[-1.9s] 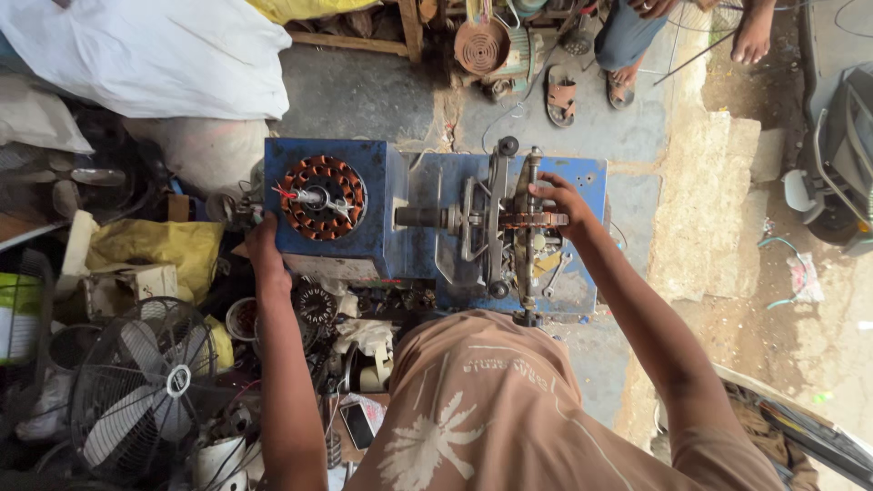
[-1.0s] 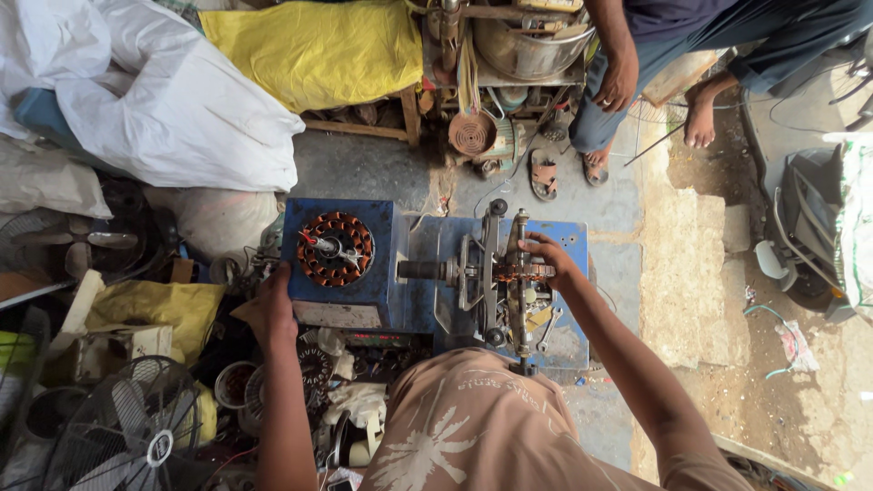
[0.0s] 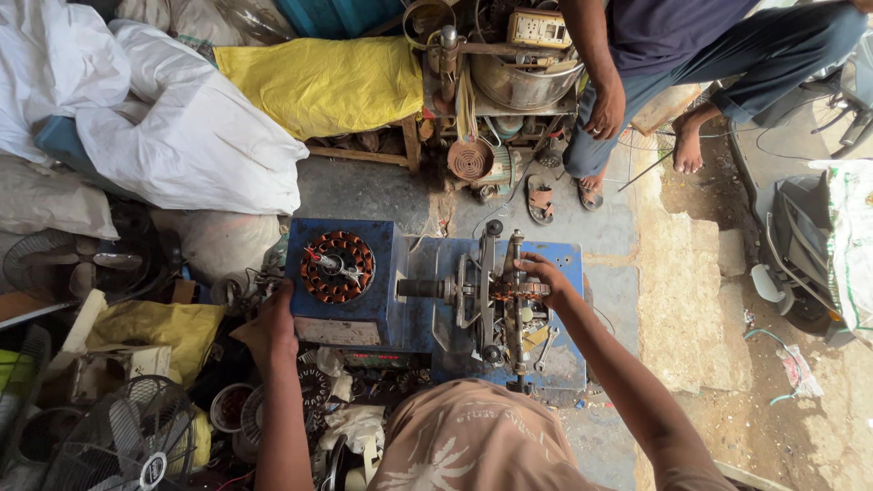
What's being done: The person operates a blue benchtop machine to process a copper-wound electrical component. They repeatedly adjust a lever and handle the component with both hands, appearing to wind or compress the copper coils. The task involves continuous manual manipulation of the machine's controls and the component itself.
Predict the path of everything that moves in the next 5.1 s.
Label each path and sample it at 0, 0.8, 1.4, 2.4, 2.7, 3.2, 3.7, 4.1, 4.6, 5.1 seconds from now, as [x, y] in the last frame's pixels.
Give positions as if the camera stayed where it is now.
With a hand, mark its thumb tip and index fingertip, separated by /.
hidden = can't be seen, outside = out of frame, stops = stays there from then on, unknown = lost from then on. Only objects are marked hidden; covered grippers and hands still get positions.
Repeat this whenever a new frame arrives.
copper-wound stator with steel rim: [521, 289] [521, 289] [521, 291] [521, 288] [522, 288] [520, 287] [534, 290] [549, 296] stops
left hand: [284, 283]/[296, 281] [281, 284]/[293, 282] [280, 285]/[294, 282] [280, 283]/[291, 280] [279, 282]/[289, 278] [274, 281]/[282, 279] [447, 300]/[443, 288] [518, 289]/[527, 289] [534, 321]/[539, 312] [552, 278]/[541, 269]
right hand: [517, 263]/[517, 256] [518, 264]/[516, 258] [517, 263]/[516, 257] [517, 260]/[518, 254] [519, 297]/[525, 253] [504, 311]/[525, 289] [533, 302]/[552, 283] [578, 297]/[567, 287] [556, 317]/[557, 299] [540, 324]/[550, 301]

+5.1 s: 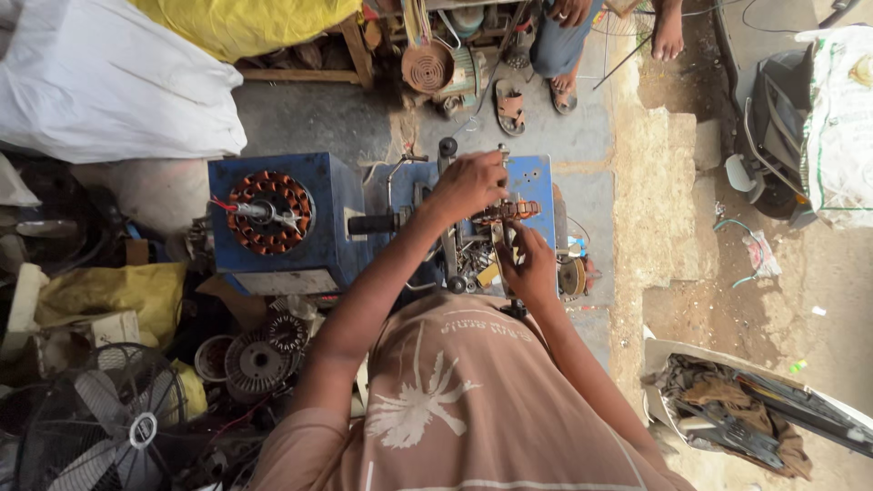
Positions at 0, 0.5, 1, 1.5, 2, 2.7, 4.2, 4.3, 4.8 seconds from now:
copper-wound stator with steel rim: [511, 210] [511, 205] [506, 210] [500, 210] [486, 212] stops
left hand: [510, 195]/[498, 187] [501, 190]/[490, 177] [489, 155]/[484, 161] [484, 150]/[482, 146] [487, 148]/[482, 147] [482, 153]/[463, 117] [367, 281]/[393, 272] [354, 283]/[387, 269] [378, 298]/[382, 297]
right hand: [499, 246]/[508, 221] [503, 245]/[511, 219] [537, 200]/[532, 198] [509, 210]/[525, 201] [489, 201]/[487, 211] [503, 170]/[484, 176] [491, 172]/[489, 186] stops

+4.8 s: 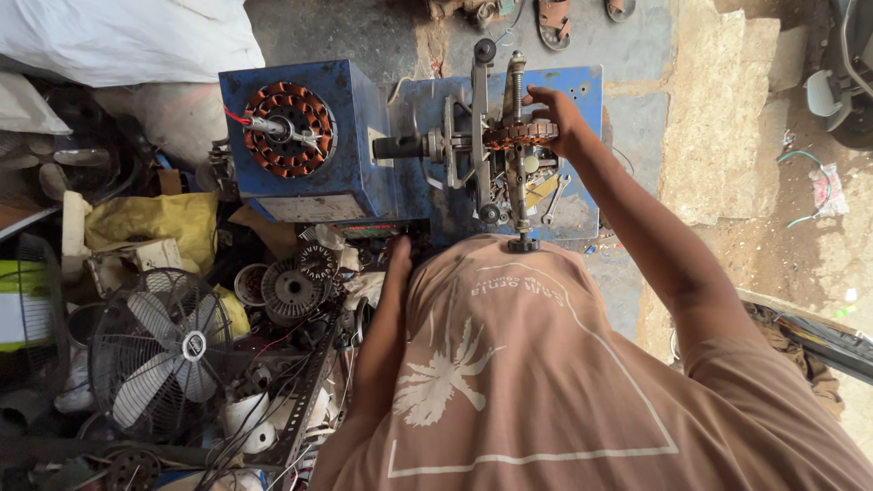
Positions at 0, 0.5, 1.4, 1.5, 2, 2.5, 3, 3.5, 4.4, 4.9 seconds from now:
left hand: [409, 229]/[413, 229] [392, 221]/[393, 220] [239, 167]/[251, 159] [241, 166]/[250, 160] [243, 167]/[250, 162] [243, 170]/[252, 160] [238, 165]/[250, 159] [235, 166]/[239, 159] stops
right hand: [532, 86]/[529, 102] [530, 85]/[528, 102] [536, 85]/[532, 102] [536, 84]/[533, 100] [540, 85]/[534, 100] [526, 82]/[517, 96] [514, 93]/[518, 86] stops

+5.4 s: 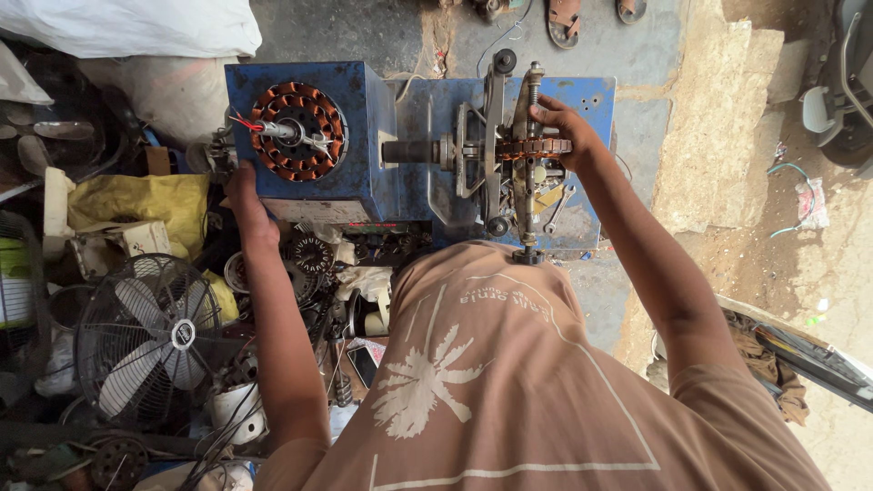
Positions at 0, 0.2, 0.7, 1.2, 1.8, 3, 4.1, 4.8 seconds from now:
right hand: [533, 107]/[530, 96] [535, 106]/[530, 95] [535, 146]/[557, 121] [534, 168]/[547, 117] [521, 172]/[512, 160] [555, 94]/[545, 102] [527, 110]/[532, 97] [529, 111]/[535, 98]

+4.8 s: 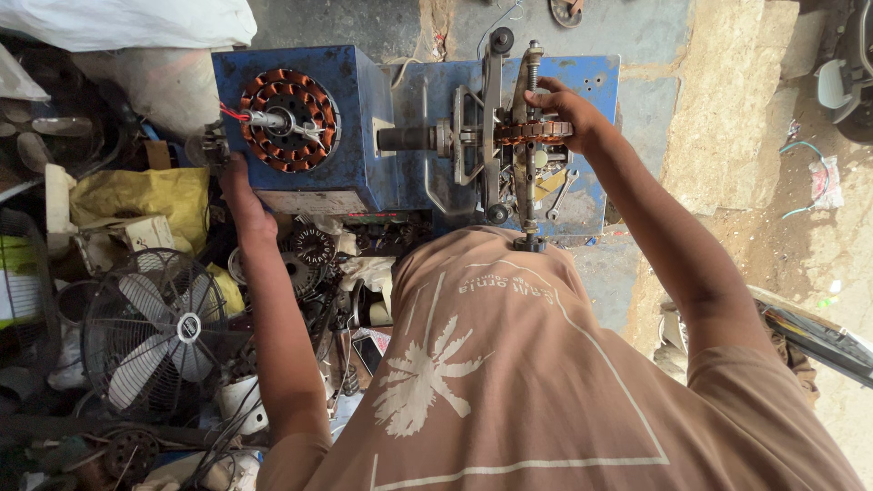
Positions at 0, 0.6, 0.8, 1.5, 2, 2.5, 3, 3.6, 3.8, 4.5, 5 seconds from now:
left hand: [233, 161]/[238, 149] [233, 158]/[241, 151] [237, 159]/[248, 152] [242, 157]/[254, 151] [253, 155]/[255, 150] [238, 153]/[247, 142] [234, 154]/[244, 141] [234, 156]/[239, 146] [236, 161]/[247, 160] [230, 157]/[244, 151] [227, 157]/[244, 146]

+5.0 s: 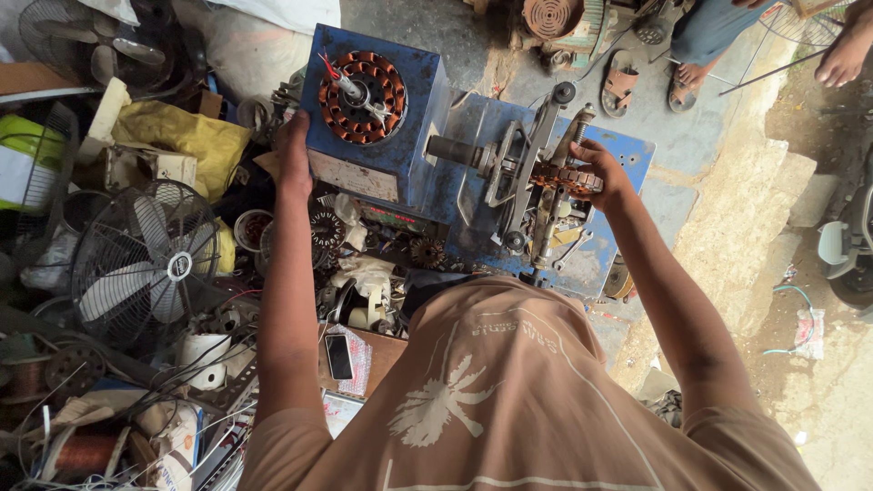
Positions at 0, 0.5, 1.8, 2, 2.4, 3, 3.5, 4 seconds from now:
copper-wound stator with steel rim: [567, 179] [569, 179] [596, 183] [590, 182] [593, 191] [608, 190] [601, 186] [594, 185]
left hand: [299, 115]/[316, 112] [301, 116]/[317, 114] [319, 135]/[302, 125] [513, 175]/[523, 161] [590, 168]/[583, 168] [603, 169]/[596, 158] [582, 231]/[579, 227] [572, 240]/[577, 234]
right hand: [574, 142]/[578, 140] [576, 143]/[577, 140] [570, 192]/[608, 172] [593, 192]/[630, 172] [625, 198]/[624, 185] [599, 195]/[615, 179] [602, 194]/[612, 181] [611, 194]/[609, 187]

